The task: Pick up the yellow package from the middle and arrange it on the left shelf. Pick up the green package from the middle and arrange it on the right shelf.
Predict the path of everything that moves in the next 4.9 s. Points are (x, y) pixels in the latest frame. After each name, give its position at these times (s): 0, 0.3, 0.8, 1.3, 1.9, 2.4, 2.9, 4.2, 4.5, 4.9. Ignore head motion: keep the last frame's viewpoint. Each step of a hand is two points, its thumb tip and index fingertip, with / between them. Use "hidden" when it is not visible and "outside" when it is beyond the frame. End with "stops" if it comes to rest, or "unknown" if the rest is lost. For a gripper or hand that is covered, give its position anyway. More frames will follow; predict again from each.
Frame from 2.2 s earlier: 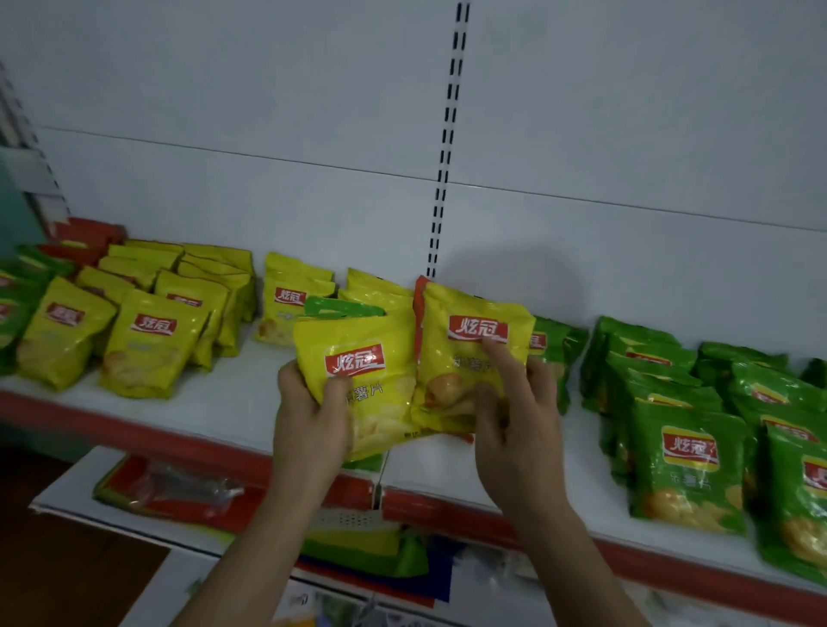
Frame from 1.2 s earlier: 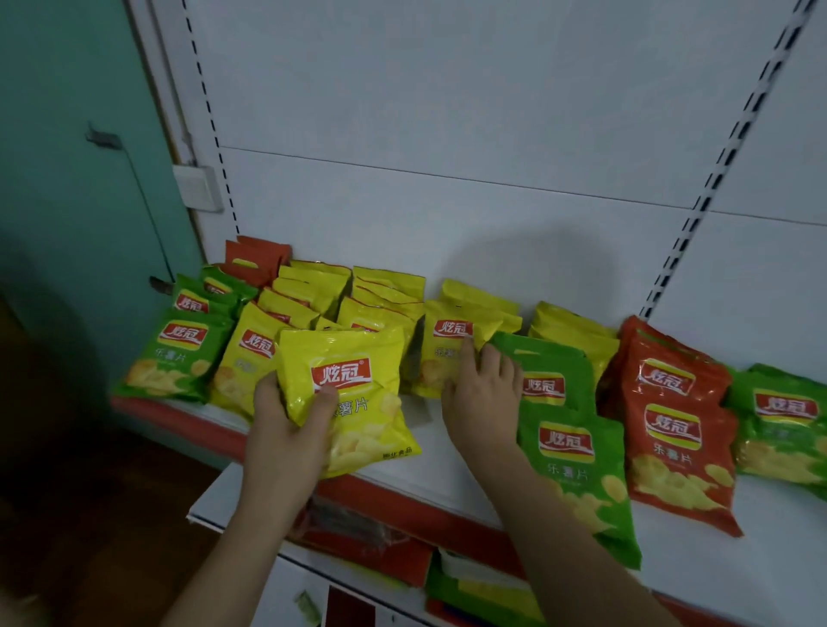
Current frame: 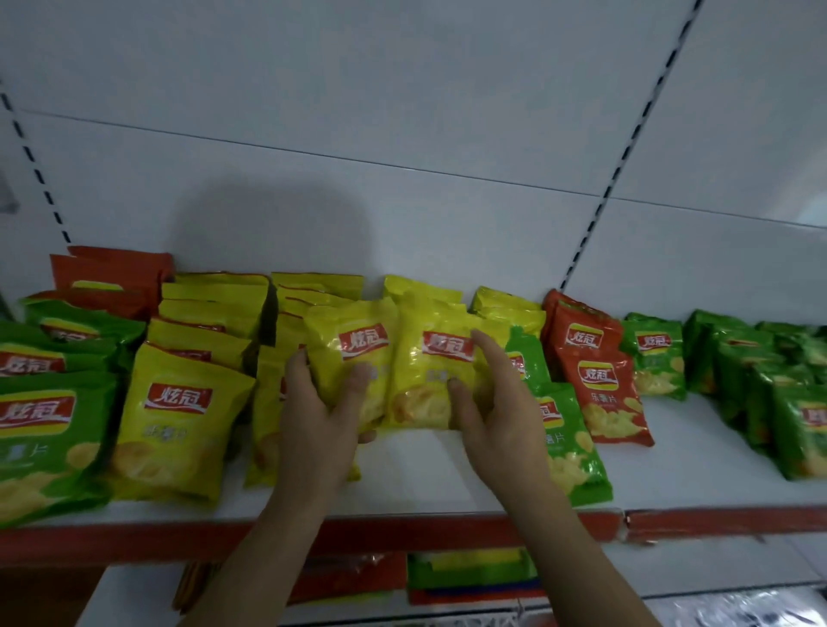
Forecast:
yellow chip bag: (354, 365) (340, 368) (364, 380) (412, 410) (398, 420) stops
green chip bag: (569, 442) (569, 442) (569, 442) (569, 442) (569, 442) (549, 439) (557, 407) (449, 353) (408, 350) (429, 338)
green chip bag: (527, 366) (527, 366) (527, 366) (527, 366) (527, 366) (527, 366) hidden (494, 379) (464, 371) (483, 368)
green chip bag: hidden hidden hidden (494, 333) (494, 333) (494, 333) hidden hidden (506, 357) (597, 349)
left hand: (364, 367)/(332, 345) (328, 366)/(308, 348) (354, 373)/(330, 348) (410, 408)/(392, 361) (409, 444)/(398, 393) (486, 456)/(468, 401) (528, 393)/(514, 369) (498, 380)/(460, 345) (459, 375)/(424, 342) (479, 371)/(441, 341)
right hand: (456, 386)/(475, 337) (432, 392)/(448, 348) (419, 387)/(439, 349) (418, 437)/(436, 382) (472, 431)/(491, 387) (528, 462)/(563, 428) (579, 451)/(595, 406) (555, 392)/(546, 364) (500, 395)/(524, 358) (608, 382)/(617, 336)

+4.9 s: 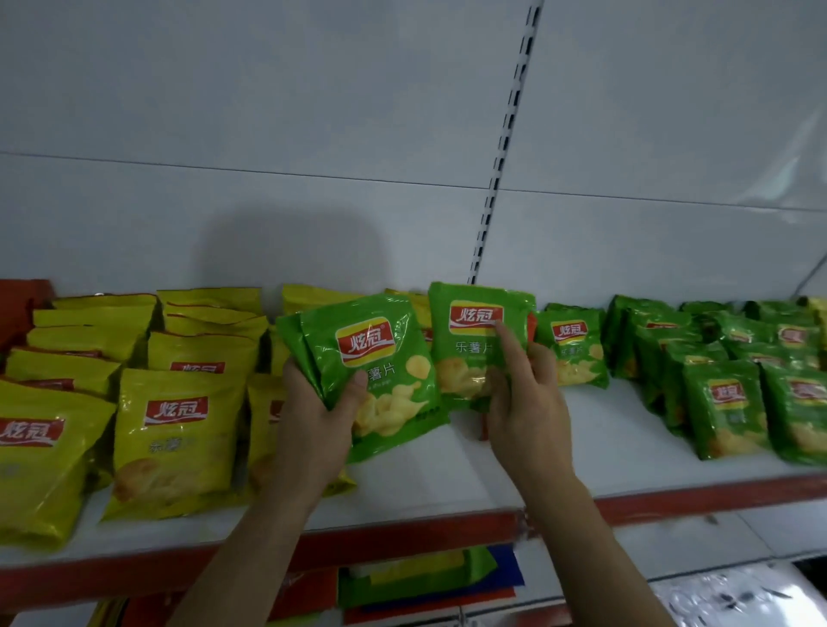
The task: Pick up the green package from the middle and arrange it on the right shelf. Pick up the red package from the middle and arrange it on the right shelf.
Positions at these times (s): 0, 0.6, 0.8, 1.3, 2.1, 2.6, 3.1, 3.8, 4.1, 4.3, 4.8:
green chip bag: (293, 346) (473, 345) (508, 340) (525, 348) (561, 346) (577, 360) (652, 376) (644, 409) (646, 419) stops
green chip bag: (373, 372) (521, 377) (541, 370) (536, 374) (589, 369) (591, 382) (597, 373) (607, 360) stops
green chip bag: (478, 344) (622, 382) (603, 364) (581, 373) (597, 336) stops
left hand: (361, 377)/(323, 349) (513, 378)/(477, 352) (537, 373)/(502, 351) (539, 376)/(505, 357) (586, 374)/(539, 343) (545, 361)/(514, 345) (616, 376)/(577, 355) (605, 424)/(571, 390) (540, 399)/(499, 367) (534, 412)/(479, 376) (532, 410)/(465, 365)
right hand: (502, 378)/(504, 329) (652, 417)/(641, 372) (626, 397)/(616, 354) (578, 396)/(580, 358) (645, 378)/(653, 329) (603, 411)/(607, 374) (634, 410)/(647, 354) (631, 441)/(634, 394) (613, 434)/(614, 393) (595, 429)/(598, 390) (596, 430)/(591, 400)

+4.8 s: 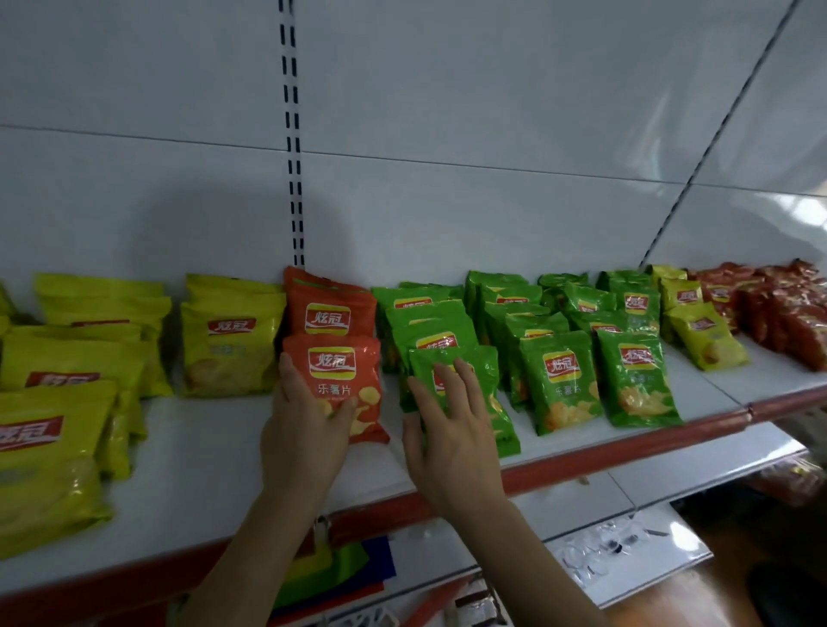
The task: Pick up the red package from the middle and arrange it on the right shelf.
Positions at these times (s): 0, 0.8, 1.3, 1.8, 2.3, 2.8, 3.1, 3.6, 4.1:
red chip bag: (336, 385) (226, 340) (229, 300) (110, 318) (80, 275) (477, 261) (756, 313) outside outside
red chip bag: (329, 318) (331, 327) (306, 339) (227, 363) (213, 324) (485, 299) (705, 340) outside outside
red chip bag: (323, 281) (323, 281) (324, 299) (325, 315) (337, 289) (551, 333) (758, 380) outside outside
left hand: (361, 400)/(285, 356) (225, 374)/(197, 349) (274, 321)/(244, 314) (226, 356)/(152, 338) (226, 318)/(146, 293) (492, 316)/(446, 289) (682, 355)/(620, 320) outside outside
right hand: (418, 416)/(419, 383) (368, 371)/(362, 374) (340, 389)/(336, 375) (340, 321)/(348, 284) (362, 278)/(370, 260) (584, 306)/(572, 319) (808, 360)/(782, 372) outside outside

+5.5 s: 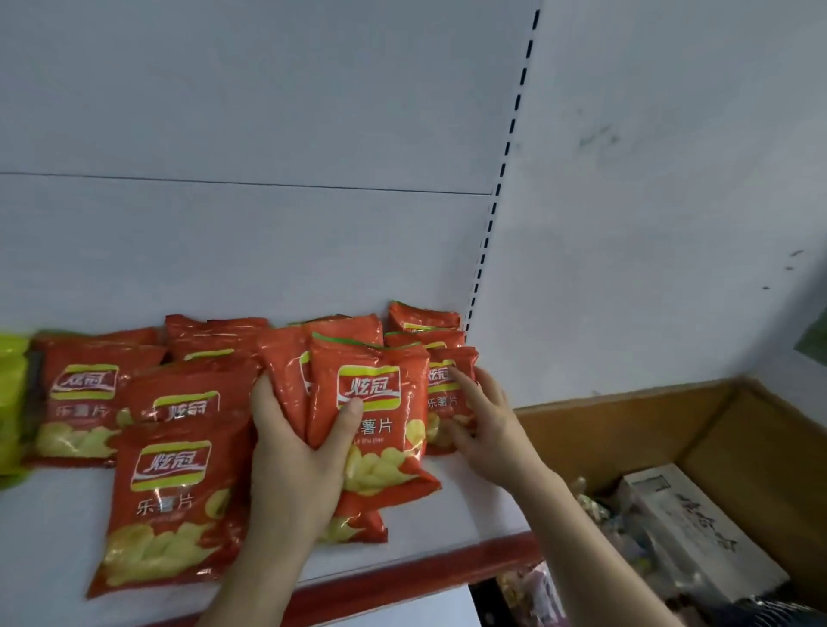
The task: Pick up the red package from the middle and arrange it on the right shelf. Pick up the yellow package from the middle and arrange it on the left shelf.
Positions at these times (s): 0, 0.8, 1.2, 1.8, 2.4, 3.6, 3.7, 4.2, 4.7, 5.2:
red chip bag: (287, 375) (341, 401) (337, 431) (416, 440) (449, 440) (260, 479) stops
red chip bag: (371, 420) (435, 428) (449, 411) (447, 374) (447, 374) (447, 374) (447, 374) hidden hidden hidden
red chip bag: (447, 397) (437, 350) (437, 350) (437, 350) (437, 350) (437, 350) hidden hidden hidden hidden
left hand: (357, 403)/(283, 364) (429, 418)/(342, 382) (345, 438)/(281, 415) (420, 445)/(376, 411) (414, 471)/(365, 425) outside outside outside outside outside
right hand: (443, 423)/(451, 369) (464, 462)/(475, 375) (456, 439)/(467, 383) (461, 462)/(473, 391) (448, 489)/(469, 416) outside outside outside outside outside/(29, 380)

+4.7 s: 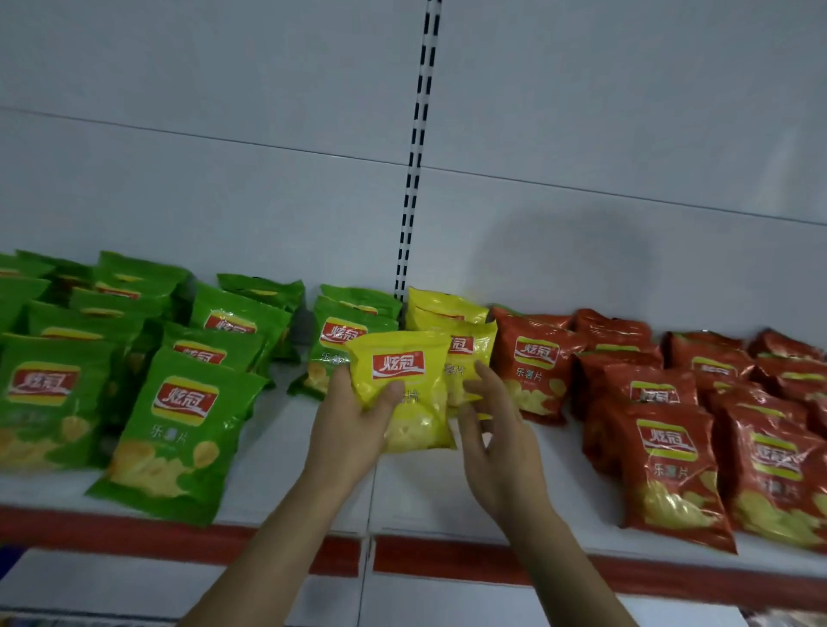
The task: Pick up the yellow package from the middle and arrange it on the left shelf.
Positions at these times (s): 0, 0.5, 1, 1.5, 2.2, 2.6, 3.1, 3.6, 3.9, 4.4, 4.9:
yellow chip bag: (402, 389) (356, 372) (356, 330) (302, 321) (249, 317) outside outside outside outside outside outside
yellow chip bag: (465, 357) (450, 360) (413, 356) (367, 353) (295, 335) outside outside outside outside outside outside
yellow chip bag: (446, 308) (446, 308) (446, 308) (446, 334) (379, 353) (97, 423) outside outside outside outside outside
left hand: (399, 386)/(377, 368) (354, 375)/(325, 361) (415, 354)/(377, 323) (368, 352)/(323, 320) (336, 345)/(285, 312) outside outside outside outside outside outside
right hand: (462, 411)/(474, 367) (453, 381)/(481, 340) (425, 380)/(443, 331) (446, 360)/(454, 335) (388, 359)/(400, 318) (59, 458)/(117, 360) outside outside outside outside outside

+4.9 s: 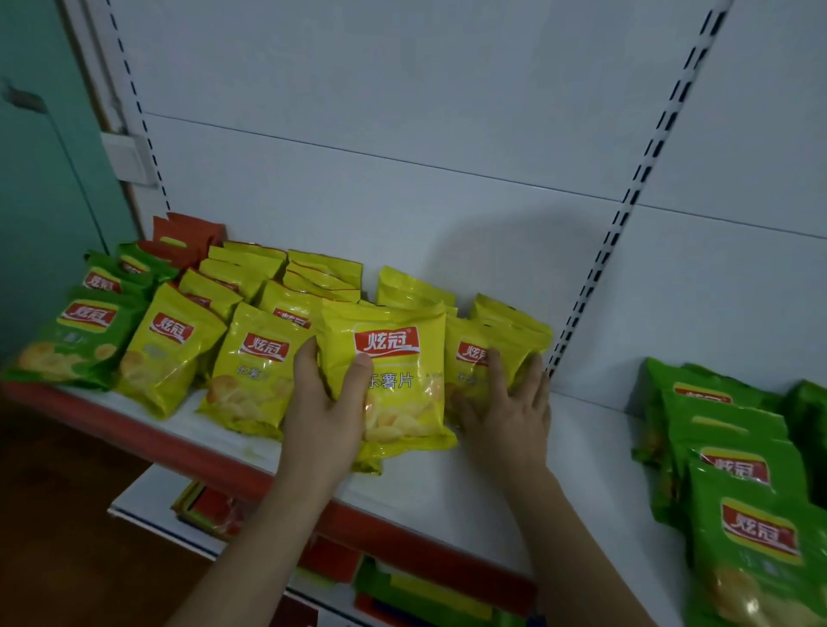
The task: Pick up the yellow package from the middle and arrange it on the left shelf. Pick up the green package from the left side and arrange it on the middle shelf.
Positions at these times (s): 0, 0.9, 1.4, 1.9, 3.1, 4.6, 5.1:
yellow chip bag: (324, 372) (382, 365) (384, 382) (448, 405) (484, 443) stops
yellow chip bag: (388, 375) (519, 381) (477, 387) (498, 362) stops
yellow chip bag: (481, 371) (461, 346) (461, 346) (461, 346) (461, 346) hidden hidden
green chip bag: (78, 336) (78, 336) (78, 336) (78, 336) (78, 336) (1, 280) outside
green chip bag: (109, 281) (109, 281) (109, 281) (109, 281) (109, 281) (81, 299) (47, 297)
left hand: (361, 357)/(332, 329) (371, 350)/(352, 325) (368, 367)/(350, 341) (445, 400)/(414, 357) (244, 432)/(234, 373) (13, 283)/outside (12, 274)/(8, 258)
right hand: (455, 397)/(496, 354) (515, 407)/(555, 366) (438, 429)/(494, 374) (439, 437)/(487, 374) (269, 453)/(334, 405) (119, 312)/(146, 272) (110, 292)/(108, 274)

